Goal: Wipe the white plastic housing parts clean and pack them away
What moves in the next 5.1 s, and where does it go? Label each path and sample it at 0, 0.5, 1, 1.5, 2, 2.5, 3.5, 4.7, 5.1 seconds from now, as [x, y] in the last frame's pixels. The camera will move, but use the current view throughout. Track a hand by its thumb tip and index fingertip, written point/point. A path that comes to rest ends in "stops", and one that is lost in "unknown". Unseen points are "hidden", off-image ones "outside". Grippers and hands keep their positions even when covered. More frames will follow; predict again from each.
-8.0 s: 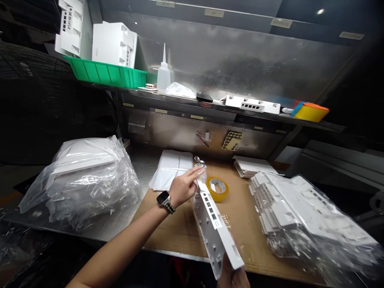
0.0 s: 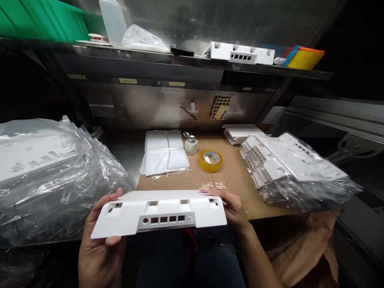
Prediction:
white plastic housing: [161, 211] [173, 212] [188, 212] [192, 213] [179, 207] [177, 210] [184, 211] [158, 207] [158, 206]
left hand: [116, 229]/[110, 197] [131, 228]/[123, 198] [144, 236]/[134, 202] [126, 202]/[148, 192] [129, 204]/[156, 200] [108, 213]/[151, 198] [164, 222]/[169, 219] [126, 212]/[136, 199] [128, 208]/[143, 197]
right hand: [213, 201]/[206, 190] [221, 205]/[216, 196] [232, 209]/[225, 200] [238, 208]/[231, 200] [237, 203]/[228, 190] [230, 215]/[227, 199] [230, 203]/[227, 194] [210, 159]/[207, 159] [208, 155]/[208, 153]

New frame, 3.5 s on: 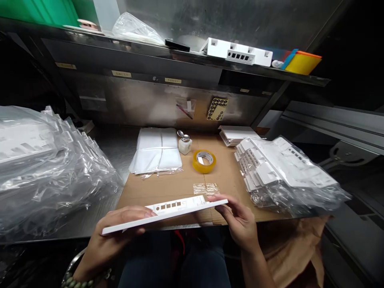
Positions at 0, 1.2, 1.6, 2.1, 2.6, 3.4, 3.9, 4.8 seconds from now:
white plastic housing: [168, 214] [143, 208] [143, 207] [154, 199] [150, 201] [136, 206] [132, 211] [131, 212]
small white wiping pad: [200, 159] [203, 159] [201, 153] [130, 252] [131, 253] [208, 203] [210, 195] [195, 204]
left hand: [145, 225]/[150, 221] [107, 212]/[121, 198] [109, 208]/[128, 196] [141, 200]/[141, 178] [140, 201]/[128, 175] [94, 214]/[105, 190] [92, 227]/[96, 194] [94, 228]/[93, 199]
right hand: [217, 205]/[215, 196] [203, 159]/[200, 159] [200, 155]/[201, 153] [132, 255]/[126, 248] [141, 250]/[130, 249] [207, 204]/[205, 201] [209, 199]/[209, 194] [197, 207]/[194, 201]

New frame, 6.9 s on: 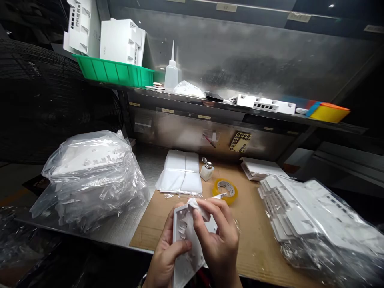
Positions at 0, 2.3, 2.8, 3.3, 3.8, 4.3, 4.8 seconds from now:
white plastic housing: [189, 244] outside outside [162, 282] [263, 244] [264, 245] [244, 237]
small white wiping pad: [196, 207] [226, 190] [226, 190] [226, 190] hidden hidden hidden
red air blow gun: [204, 278] hidden hidden hidden [191, 283] stops
left hand: [192, 238]/[176, 205] outside unknown

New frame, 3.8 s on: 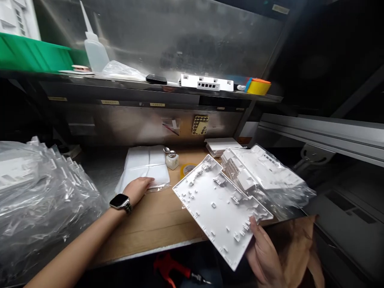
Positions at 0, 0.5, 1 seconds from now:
white plastic housing: [221, 208] [223, 208] [209, 207]
left hand: [156, 183]/[155, 180] [147, 178]/[145, 177] [151, 170]/[150, 168]
right hand: [250, 215]/[241, 208] [247, 214]/[241, 208] [233, 210]/[227, 205]

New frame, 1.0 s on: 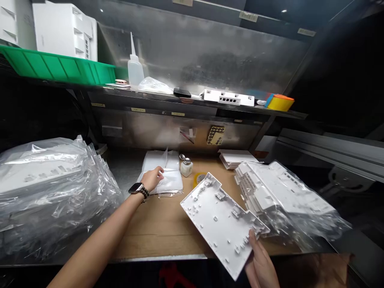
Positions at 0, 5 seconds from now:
left hand: [167, 175]/[165, 173] [151, 241]/[161, 234]

